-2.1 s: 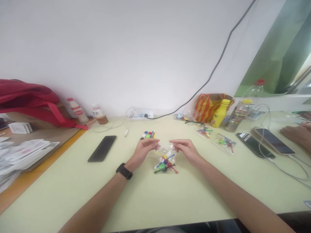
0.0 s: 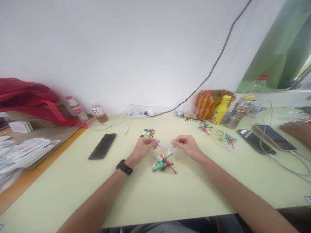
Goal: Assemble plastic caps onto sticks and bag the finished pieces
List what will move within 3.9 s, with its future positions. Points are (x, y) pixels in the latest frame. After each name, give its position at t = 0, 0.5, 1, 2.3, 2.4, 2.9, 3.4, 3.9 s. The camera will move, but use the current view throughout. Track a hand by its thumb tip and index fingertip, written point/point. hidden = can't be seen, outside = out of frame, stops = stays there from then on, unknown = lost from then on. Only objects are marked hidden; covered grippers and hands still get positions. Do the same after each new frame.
clear bag of colorful plastic pieces: (164, 160) (165, 159) (166, 156) (166, 154) (165, 153) (165, 153) (165, 158) (170, 160)
left hand: (160, 142)/(160, 144) (161, 144)/(160, 143) (157, 142)/(159, 141) (159, 144)/(160, 143) (159, 144)/(159, 144) (161, 145)/(159, 144) (166, 149)/(167, 152) (165, 147)/(163, 151)
right hand: (171, 142)/(172, 145) (170, 146)/(171, 143) (175, 142)/(172, 141) (172, 143)/(170, 142) (173, 143)/(170, 142) (174, 144)/(169, 143) (169, 149)/(170, 152) (172, 149)/(177, 152)

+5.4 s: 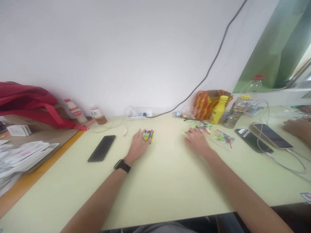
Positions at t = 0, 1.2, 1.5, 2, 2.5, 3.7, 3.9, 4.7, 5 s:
green plastic cap: (147, 135) (160, 149) (159, 149) (160, 149) (161, 149) (162, 149) (162, 150) (163, 146) (163, 146)
red plastic cap: (149, 132) hidden hidden (160, 143) stops
yellow plastic cap: (145, 138) (152, 147) (154, 151) stops
green plastic stick: hidden (167, 155) (169, 152) (172, 148) (168, 148) (166, 148) (162, 151) (163, 148) (163, 148)
blue plastic stick: (150, 136) (162, 153) stops
red plastic stick: (151, 137) (167, 151) (167, 150) (171, 142) (171, 138) stops
black plastic stick: hidden (173, 155) (178, 156) (179, 151) (179, 151) hidden hidden hidden hidden
yellow plastic stick: (154, 137) (178, 163) hidden hidden hidden hidden hidden hidden hidden
left hand: (150, 139)/(146, 130) (162, 152)/(165, 144) (158, 150)/(163, 145) (160, 152)/(162, 148) (161, 152)/(163, 148) (166, 153)/(165, 149) (166, 153)/(165, 151) (162, 148)/(162, 145) (161, 148)/(161, 145)
right hand: (186, 139)/(185, 137) (170, 155)/(163, 146) (174, 150)/(170, 152) (179, 143)/(177, 145) (174, 148)/(172, 151) (169, 151)/(166, 152) (169, 152)/(169, 154) (172, 143)/(168, 138) (173, 142)/(177, 159)

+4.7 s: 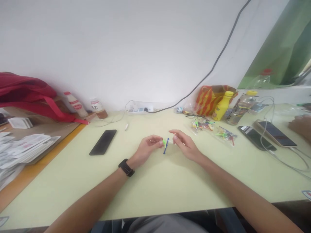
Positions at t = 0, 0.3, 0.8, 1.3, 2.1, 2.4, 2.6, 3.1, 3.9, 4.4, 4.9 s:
green plastic cap: (165, 142) (165, 142) (165, 142) (165, 143) (165, 143) (165, 143) (161, 139) (145, 127) stops
green plastic stick: (164, 144) (164, 144) (166, 144) (166, 145) (165, 149) (165, 145) (161, 140) (143, 128) stops
blue plastic stick: (166, 146) (166, 146) (166, 146) (166, 146) (166, 146) (166, 146) (166, 146) (166, 146) (165, 138) (165, 138) (168, 139)
left hand: (163, 144)/(163, 141) (163, 144)/(162, 141) (163, 143)/(164, 141) (164, 144)/(165, 141) (164, 144)/(166, 141) (164, 144)/(165, 141) (160, 140)/(161, 137) (143, 127)/(144, 125) stops
right hand: (174, 139)/(169, 134) (175, 138)/(179, 155) (170, 143)/(171, 140) (170, 144)/(168, 139) (169, 147)/(168, 133) (172, 142)/(180, 153) (172, 141)/(173, 145) (171, 148)/(166, 148) (173, 141)/(168, 140) (174, 142)/(169, 143) (175, 141)/(169, 141)

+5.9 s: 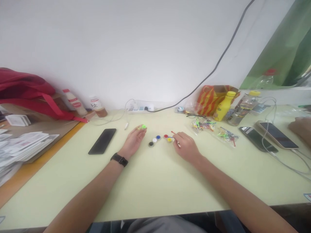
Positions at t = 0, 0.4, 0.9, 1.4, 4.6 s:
green plastic cap: (144, 127) (144, 127) (144, 126) (142, 128) (143, 140)
green plastic stick: (142, 127) (143, 127) (140, 127) (140, 127) (143, 140)
blue plastic stick: (172, 137) (159, 144) (156, 143) (157, 144) (255, 140)
left hand: (142, 127)/(143, 126) (143, 127)/(143, 126) (143, 127)/(142, 125) (133, 123)/(141, 127) (163, 150)/(169, 143)
right hand: (176, 141)/(171, 142) (169, 148)/(161, 149) (168, 150)/(158, 148) (170, 150)/(160, 150) (237, 128)/(235, 114)

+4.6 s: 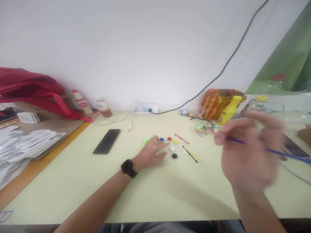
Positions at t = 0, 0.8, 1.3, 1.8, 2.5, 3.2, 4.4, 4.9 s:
blue plastic cap: (162, 140) (165, 146) (168, 149) (169, 150) (170, 148) (171, 151) (170, 145) (170, 146)
blue plastic stick: (267, 150) (182, 146) (186, 144) (177, 146) (166, 149) (167, 154) (171, 149) (171, 150)
left hand: (167, 153)/(173, 146) (166, 150)/(170, 145) (172, 153)/(171, 149) (173, 156)/(173, 149) (173, 151)/(175, 147) (171, 155)/(175, 150) (170, 148)/(169, 144) (170, 148)/(169, 144)
right hand: (247, 136)/(245, 121) (176, 147)/(173, 150) (175, 149)/(176, 145) (182, 144)/(170, 141) (174, 150)/(170, 143) (176, 145)/(174, 144) (181, 141)/(183, 158) (182, 141)/(185, 154)

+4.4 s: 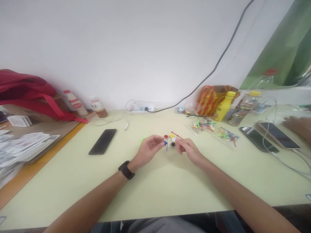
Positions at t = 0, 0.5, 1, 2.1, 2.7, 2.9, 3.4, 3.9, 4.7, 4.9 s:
blue plastic cap: (166, 143) (165, 143) (167, 147) (167, 145) (167, 146) (167, 145) (156, 134) stops
blue plastic stick: (167, 146) (167, 148) (169, 150) (168, 146) (169, 150) (168, 149) (156, 133) stops
black plastic stick: hidden hidden hidden hidden hidden hidden (186, 151) (186, 150) (182, 137) (184, 134)
left hand: (166, 146)/(165, 142) (165, 146)/(165, 142) (168, 150)/(168, 145) (166, 148)/(165, 146) (166, 149)/(165, 146) (166, 148)/(165, 146) (153, 133)/(156, 133) stops
right hand: (176, 139)/(178, 155) (177, 138)/(180, 151) (169, 147)/(170, 146) (171, 145)/(173, 145) (175, 141)/(174, 150) (176, 139)/(183, 152) (184, 146)/(188, 148) (189, 151)/(187, 152) (185, 138)/(184, 139) (182, 137)/(180, 139)

